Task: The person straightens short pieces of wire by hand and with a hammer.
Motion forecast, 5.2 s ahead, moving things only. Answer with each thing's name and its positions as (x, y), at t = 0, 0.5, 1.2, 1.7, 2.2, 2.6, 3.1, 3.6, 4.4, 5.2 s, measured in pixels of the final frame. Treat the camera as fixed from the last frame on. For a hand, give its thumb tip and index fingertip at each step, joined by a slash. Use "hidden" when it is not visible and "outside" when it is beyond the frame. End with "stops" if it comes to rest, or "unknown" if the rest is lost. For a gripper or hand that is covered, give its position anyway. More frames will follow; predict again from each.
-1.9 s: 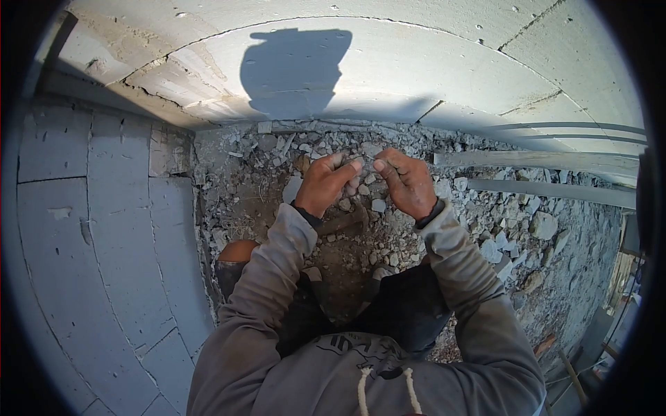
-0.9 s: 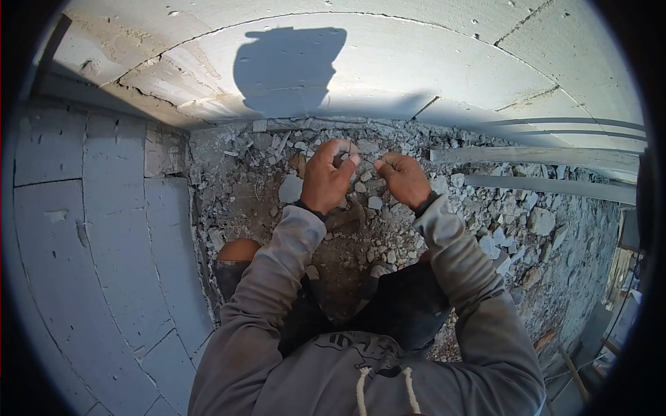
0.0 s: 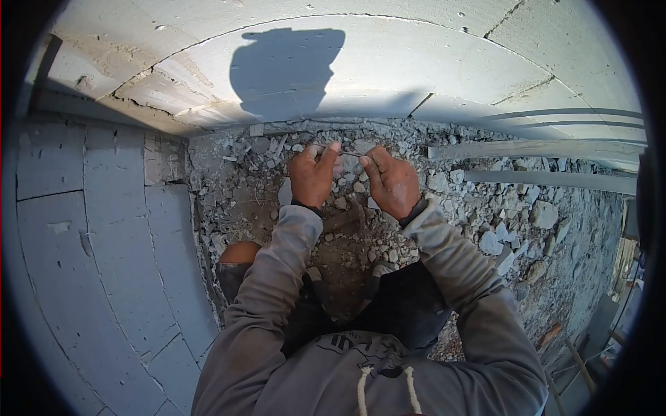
thin bent wire piece: (351, 154) (348, 167) (366, 162) (370, 151) (393, 147) (379, 141) (369, 145) (366, 168) (359, 171) (358, 171)
bunch of short straight wire pieces: hidden hidden (339, 156) (341, 158) (339, 161) (326, 164) hidden hidden hidden (330, 168)
left hand: (332, 142)/(333, 151) (334, 144)/(339, 154) (346, 154)/(342, 159) (331, 147)/(333, 153) (327, 147)/(323, 156) (314, 139)/(327, 142) (352, 154)/(357, 166) (369, 178)/(363, 176) (336, 170)/(330, 160) (339, 170)/(329, 169)
right hand: (365, 161)/(373, 163) (354, 174)/(361, 175) (375, 160)/(382, 170) (379, 163)/(378, 178) (391, 148)/(392, 161) (387, 145)/(388, 159) (382, 146)/(383, 157) (375, 160)/(372, 173) (373, 174)/(378, 180) (371, 172)/(377, 179)

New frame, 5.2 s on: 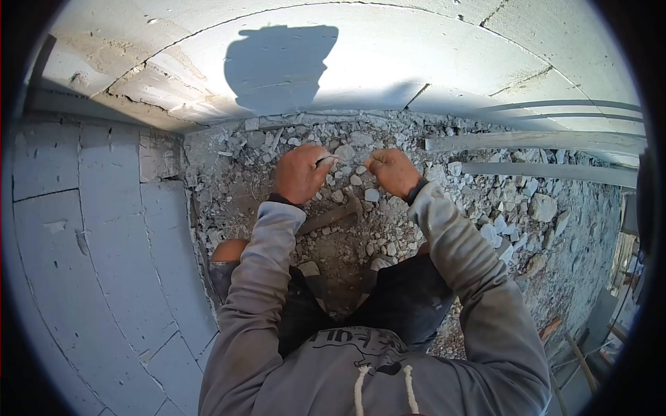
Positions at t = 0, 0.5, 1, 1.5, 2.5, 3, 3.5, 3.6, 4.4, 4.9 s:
thin bent wire piece: (354, 162) (346, 174) (373, 169) (350, 171) (360, 149) (363, 156) (349, 168) (353, 171) hidden hidden
bunch of short straight wire pieces: (326, 159) (329, 159) (363, 183) (325, 157) (340, 158) (348, 159) hidden hidden hidden hidden
left hand: (335, 161)/(325, 161) (342, 163)/(332, 167) (371, 186)/(354, 187) (335, 157)/(318, 165) (352, 156)/(350, 162) (363, 163)/(361, 163) (341, 140)/(345, 149) (344, 138)/(352, 148) (341, 203)/(342, 212) (350, 180)/(349, 171)
right hand: (367, 163)/(373, 171) (357, 181)/(365, 197) (373, 144)/(376, 152) (361, 176)/(371, 185) (371, 149)/(373, 158) (362, 154)/(368, 168) (356, 176)/(357, 178) (358, 181)/(361, 184) (397, 212)/(395, 204) (401, 203)/(400, 200)

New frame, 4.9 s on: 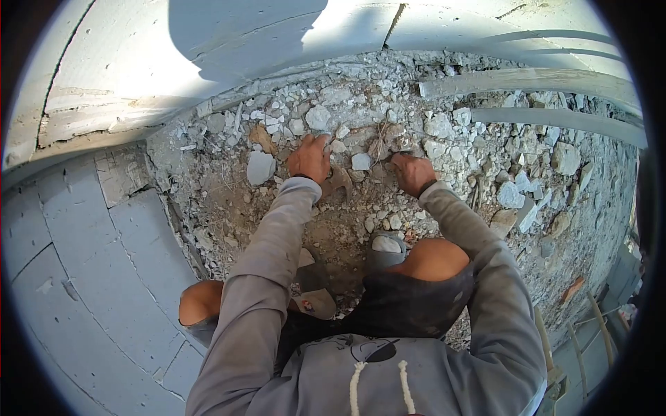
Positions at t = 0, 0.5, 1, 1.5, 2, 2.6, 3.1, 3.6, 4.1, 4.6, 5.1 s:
thin twisted wire piece: hidden hidden hidden (370, 169) (363, 159) (375, 157) (377, 161) (387, 174) (383, 163) (378, 171) (388, 167)
left hand: (328, 150)/(325, 138) (328, 151)/(321, 142) (338, 157)/(324, 157) (365, 174)/(361, 178) (361, 165)/(360, 170) (357, 158)/(362, 171) (365, 163)/(376, 172) (373, 180)/(373, 175) (376, 180)/(376, 174) (366, 160)/(362, 159) (386, 179)/(385, 173)
right hand: (398, 168)/(397, 164) (404, 171)/(396, 169) (390, 145)/(368, 153) (381, 156)/(377, 161) (372, 155)/(369, 162) (388, 150)/(391, 138) (388, 160)/(391, 146) (403, 182)/(409, 178) (386, 168)/(390, 161) (393, 183)/(399, 180) (386, 151)/(386, 145)

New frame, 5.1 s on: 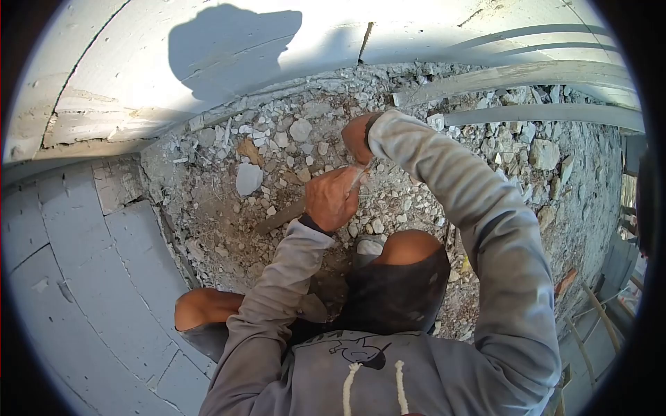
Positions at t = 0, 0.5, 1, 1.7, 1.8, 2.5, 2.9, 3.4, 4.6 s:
thin twisted wire piece: (364, 170) (352, 161) (346, 160) (351, 163) (352, 161) (353, 149) (347, 156) (350, 153) (322, 105)
left hand: (361, 177)/(360, 172) (339, 158)/(343, 163) (339, 160)/(339, 163) (345, 173)/(342, 169) (348, 174)/(345, 171) (349, 174)/(348, 167) (340, 159)/(339, 157) (343, 160)/(343, 159) (317, 110)/(319, 95)
right hand: (363, 156)/(363, 151) (367, 166)/(360, 152) (353, 164)/(355, 162) (355, 156)/(362, 159) (356, 154)/(365, 154) (353, 140)/(369, 142) (361, 172)/(358, 155) (355, 149)/(360, 165) (354, 102)/(343, 131)

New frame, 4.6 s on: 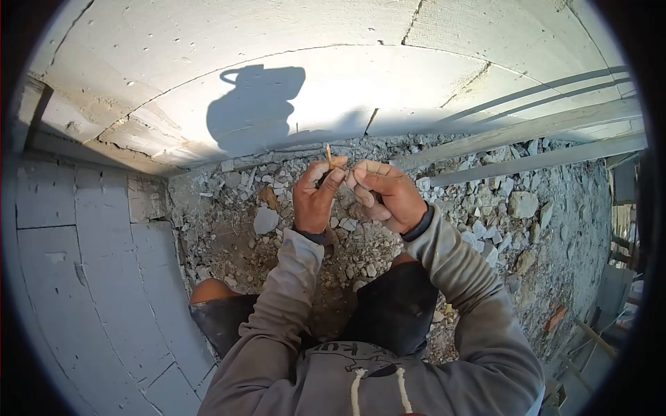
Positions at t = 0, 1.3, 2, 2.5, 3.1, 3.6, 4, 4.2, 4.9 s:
thin twisted wire piece: (344, 168) (417, 218) (424, 240) (372, 249) (366, 223) (353, 205) (342, 227) (339, 237) (391, 247)
bunch of short straight wire pieces: (329, 162) (405, 185) (381, 243) hidden hidden (342, 237) hidden hidden hidden
left hand: (341, 172)/(341, 162) (394, 208)/(400, 202) (402, 249)/(399, 256) (353, 214)/(360, 225) (346, 225)/(347, 232) (352, 238)/(339, 232) (343, 223)/(332, 222) (344, 228)/(338, 218) (398, 263)/(393, 251)
right hand: (363, 169)/(356, 184) (450, 262)/(425, 278) (446, 243)/(464, 239) (391, 274)/(399, 271) (392, 214)/(392, 208) (374, 187)/(374, 179) (351, 248)/(361, 240) (342, 273)/(348, 267) (401, 256)/(401, 249)

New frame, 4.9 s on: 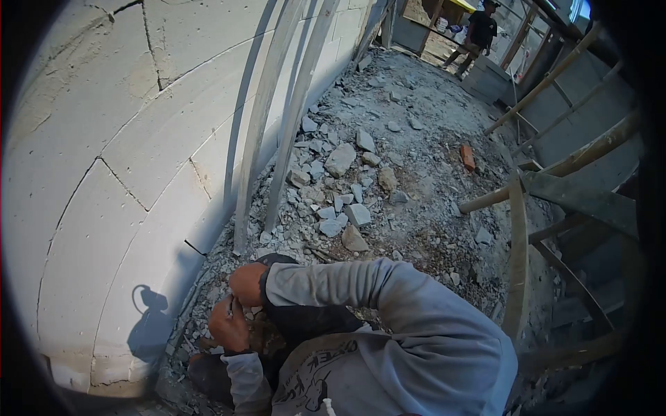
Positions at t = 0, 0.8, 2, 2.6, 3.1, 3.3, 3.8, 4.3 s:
thin twisted wire piece: (232, 296) (257, 273) (217, 287) (208, 287) (201, 298) (216, 320) (244, 348) hidden
bunch of short straight wire pieces: hidden hidden hidden (170, 341) (210, 360) (211, 362) (213, 382) (190, 389)
left hand: (238, 299)/(232, 297) (256, 279)/(264, 287) (205, 280)/(215, 284) (150, 331)/(162, 326) (183, 348)/(190, 338) (186, 350)/(193, 345) (190, 371)/(195, 366) (170, 386)/(169, 379)
right hand: (246, 294)/(245, 291) (265, 272)/(267, 281) (224, 293)/(229, 290) (207, 292)/(217, 296) (201, 298)/(211, 301) (201, 310)/(208, 322) (242, 345)/(243, 343) (232, 336)/(236, 337)

